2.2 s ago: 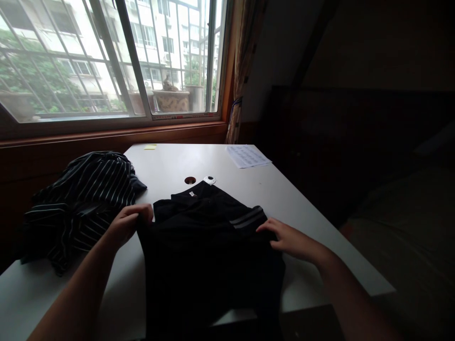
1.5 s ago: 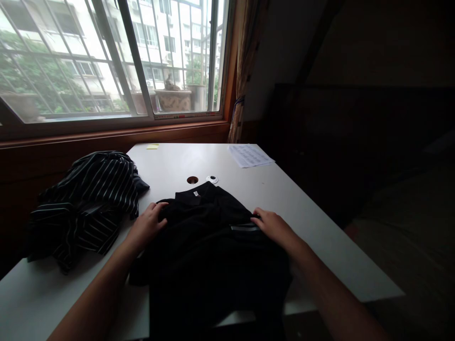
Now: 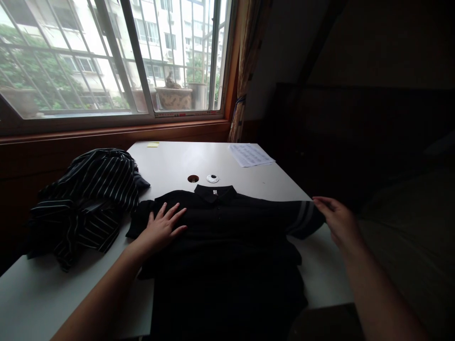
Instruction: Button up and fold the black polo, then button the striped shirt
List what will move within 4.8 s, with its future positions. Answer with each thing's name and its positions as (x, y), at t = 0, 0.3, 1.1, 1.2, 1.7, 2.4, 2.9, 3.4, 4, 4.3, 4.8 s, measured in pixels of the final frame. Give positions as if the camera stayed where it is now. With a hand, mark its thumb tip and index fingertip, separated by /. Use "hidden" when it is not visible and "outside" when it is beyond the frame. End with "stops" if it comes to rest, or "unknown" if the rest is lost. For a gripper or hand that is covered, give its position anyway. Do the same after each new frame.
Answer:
black polo shirt: (222, 258) (222, 257) (217, 256) (217, 255) (219, 249) stops
left hand: (185, 227)/(187, 210) (184, 227)/(186, 210) (198, 211)/(200, 213) (208, 204)/(211, 206) (216, 202)/(218, 198) (217, 205)/(216, 203) (213, 197)/(216, 198) (217, 201)/(218, 199) (218, 201)/(216, 200) (216, 198)/(214, 198) (214, 200)/(217, 201)
right hand: (314, 201)/(313, 198) (298, 204)/(296, 201) (220, 202)/(216, 197) (221, 201)/(219, 198) (225, 199)/(221, 198) (223, 199)/(218, 200) (223, 199)/(219, 196) (225, 198)/(222, 197) (225, 198)/(222, 191) (223, 200)/(220, 193) (221, 201)/(219, 199)

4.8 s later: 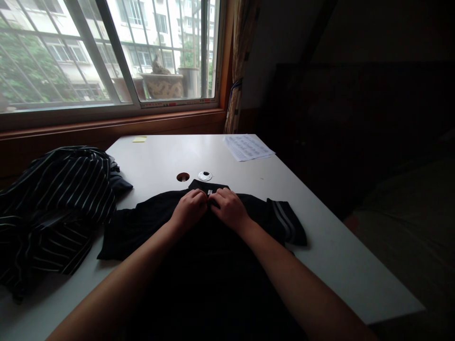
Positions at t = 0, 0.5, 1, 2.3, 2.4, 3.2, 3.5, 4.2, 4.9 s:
left hand: (203, 203)/(207, 205) (204, 207)/(206, 208) (205, 208)/(207, 210) (203, 205)/(212, 197) (203, 205)/(212, 197) (204, 207)/(212, 195) (205, 207)/(212, 195) (205, 206)/(210, 192) (209, 210)/(210, 205)
right hand: (212, 204)/(209, 201) (213, 208)/(211, 205) (213, 211)/(213, 208) (216, 201)/(214, 201) (216, 201)/(214, 201) (218, 200)/(213, 199) (218, 202)/(212, 202) (228, 198)/(223, 197) (227, 195)/(221, 192)

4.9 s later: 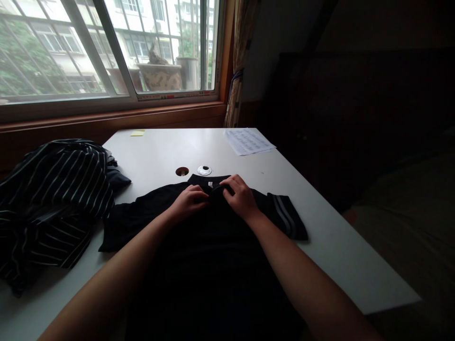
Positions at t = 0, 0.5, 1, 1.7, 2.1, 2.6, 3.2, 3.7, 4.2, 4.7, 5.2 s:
left hand: (209, 204)/(209, 200) (209, 207)/(207, 204) (207, 204)/(206, 203) (204, 203)/(207, 202) (204, 204)/(205, 204) (206, 204)/(206, 205) (206, 205)/(209, 209) (207, 206)/(205, 210) (207, 206)/(203, 210) (206, 207)/(205, 212) (206, 204)/(209, 206)
right hand: (227, 189)/(221, 186) (224, 192)/(218, 190) (217, 199)/(215, 192) (213, 204)/(210, 198) (214, 206)/(209, 201) (214, 205)/(210, 202) (216, 207)/(214, 206) (216, 207)/(211, 205) (216, 207)/(213, 208) (216, 208)/(214, 209) (225, 202)/(221, 202)

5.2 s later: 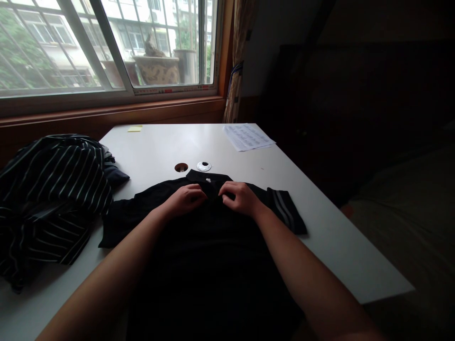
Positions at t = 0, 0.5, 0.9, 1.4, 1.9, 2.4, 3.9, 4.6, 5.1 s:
left hand: (205, 200)/(208, 201) (210, 206)/(210, 206) (210, 211)/(207, 206) (209, 212)/(204, 207) (207, 207)/(207, 204) (205, 202)/(206, 199) stops
right hand: (224, 197)/(221, 198) (222, 193)/(218, 192) (221, 192)/(216, 191) (219, 195)/(213, 193) (215, 210)/(208, 198) (213, 205)/(210, 199) stops

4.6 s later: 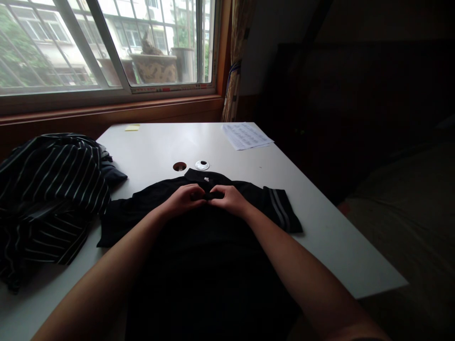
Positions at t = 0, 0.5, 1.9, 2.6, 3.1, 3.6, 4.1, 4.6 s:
left hand: (205, 201)/(204, 198) (204, 202)/(202, 200) (190, 187)/(188, 176) (185, 183)/(180, 170) (192, 189)/(186, 174) (203, 199)/(191, 185) (198, 202)/(192, 186) (175, 228)/(175, 205)
right hand: (210, 202)/(210, 197) (212, 202)/(209, 197) (228, 184)/(223, 176) (229, 185)/(219, 183) (222, 192)/(215, 188) (220, 192)/(215, 189) (222, 192)/(216, 184) (229, 187)/(230, 173)

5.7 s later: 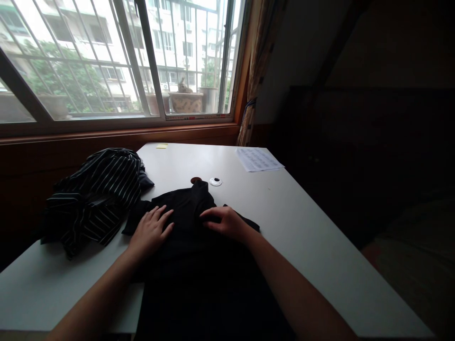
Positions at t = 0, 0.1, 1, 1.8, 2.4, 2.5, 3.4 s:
left hand: (172, 224)/(172, 211) (171, 224)/(173, 211) (171, 223)/(173, 214) (166, 221)/(173, 213) (176, 231)/(181, 211) (177, 236)/(186, 219) (167, 210)/(169, 205)
right hand: (210, 223)/(204, 216) (211, 224)/(202, 218) (222, 203)/(219, 201) (204, 236)/(197, 227) (209, 235)/(210, 226) (205, 236)/(205, 233) (211, 239)/(199, 226)

